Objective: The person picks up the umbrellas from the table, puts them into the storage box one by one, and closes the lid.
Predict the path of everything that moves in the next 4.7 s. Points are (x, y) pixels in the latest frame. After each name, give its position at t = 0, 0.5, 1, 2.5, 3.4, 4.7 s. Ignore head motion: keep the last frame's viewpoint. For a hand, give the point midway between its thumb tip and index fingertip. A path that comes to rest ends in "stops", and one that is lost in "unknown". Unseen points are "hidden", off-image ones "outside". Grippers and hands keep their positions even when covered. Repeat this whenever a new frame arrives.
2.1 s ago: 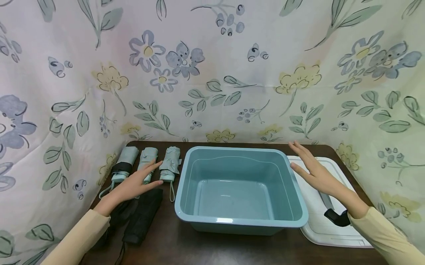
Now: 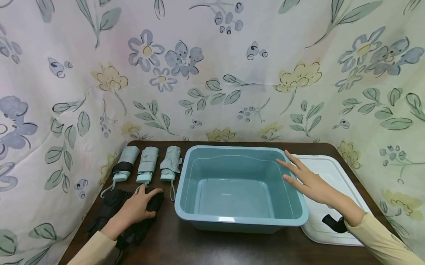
black folded umbrella: (144, 216) (147, 213) (148, 202) (177, 173) (210, 171) (239, 175)
left hand: (157, 202) (158, 197) (155, 184) (178, 150) (214, 149) (246, 157)

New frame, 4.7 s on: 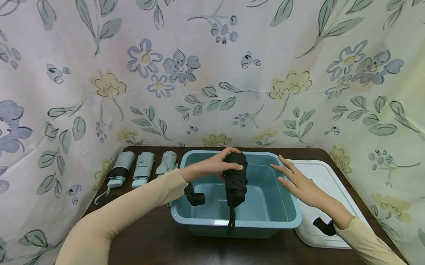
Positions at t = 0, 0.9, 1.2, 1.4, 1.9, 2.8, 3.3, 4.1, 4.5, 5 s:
black folded umbrella: (235, 178) (254, 191) (258, 193) (260, 196) (263, 200) (261, 203) stops
left hand: (241, 160) (260, 174) (264, 176) (266, 180) (269, 186) (264, 189) (266, 189) (270, 182) (256, 177) (243, 172)

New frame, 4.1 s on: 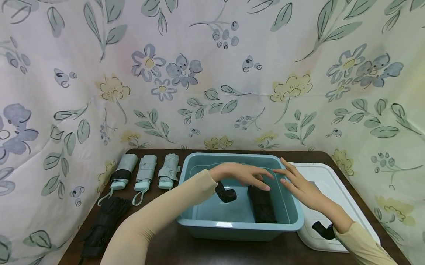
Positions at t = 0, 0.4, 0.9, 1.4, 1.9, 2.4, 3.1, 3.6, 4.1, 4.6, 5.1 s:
left hand: (272, 183) (257, 179) (244, 173) (227, 168) (212, 167) (197, 168) (176, 176) (165, 190) (152, 202) (139, 213) (127, 215)

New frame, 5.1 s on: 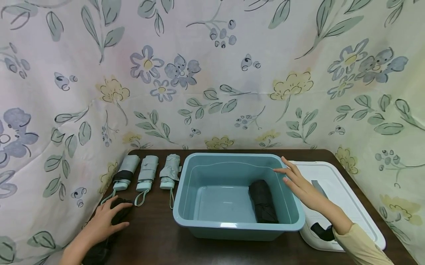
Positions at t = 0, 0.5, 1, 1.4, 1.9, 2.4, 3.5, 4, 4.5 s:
black folded umbrella: (108, 227) (108, 227) (108, 226) (110, 224) (114, 221) (119, 217) (133, 197) (142, 190) (149, 185)
left hand: (129, 216) (120, 219) (120, 220) (120, 217) (125, 214) (128, 207) (141, 185) (148, 178) (155, 170)

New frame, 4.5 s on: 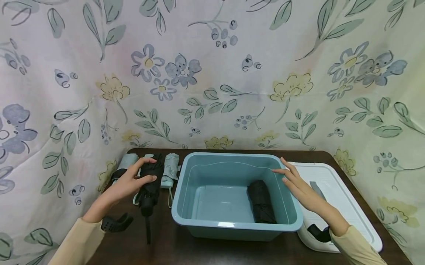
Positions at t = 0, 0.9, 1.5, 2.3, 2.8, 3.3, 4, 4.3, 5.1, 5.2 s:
black folded umbrella: (151, 183) (170, 173) (185, 172) (210, 182) (225, 184) (235, 189) (242, 198) (241, 201) stops
left hand: (154, 169) (175, 157) (192, 157) (219, 170) (234, 173) (244, 179) (251, 188) (250, 191) stops

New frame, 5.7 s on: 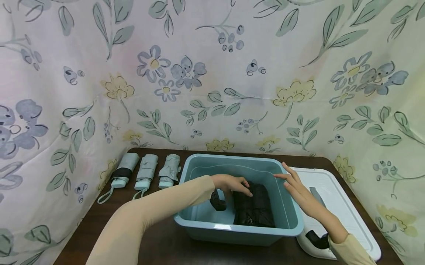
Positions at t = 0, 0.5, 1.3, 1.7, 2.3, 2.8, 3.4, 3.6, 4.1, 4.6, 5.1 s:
left hand: (251, 193) (255, 185) (245, 169) (230, 158) (199, 149) (184, 153) (181, 162) (180, 165) (177, 168) stops

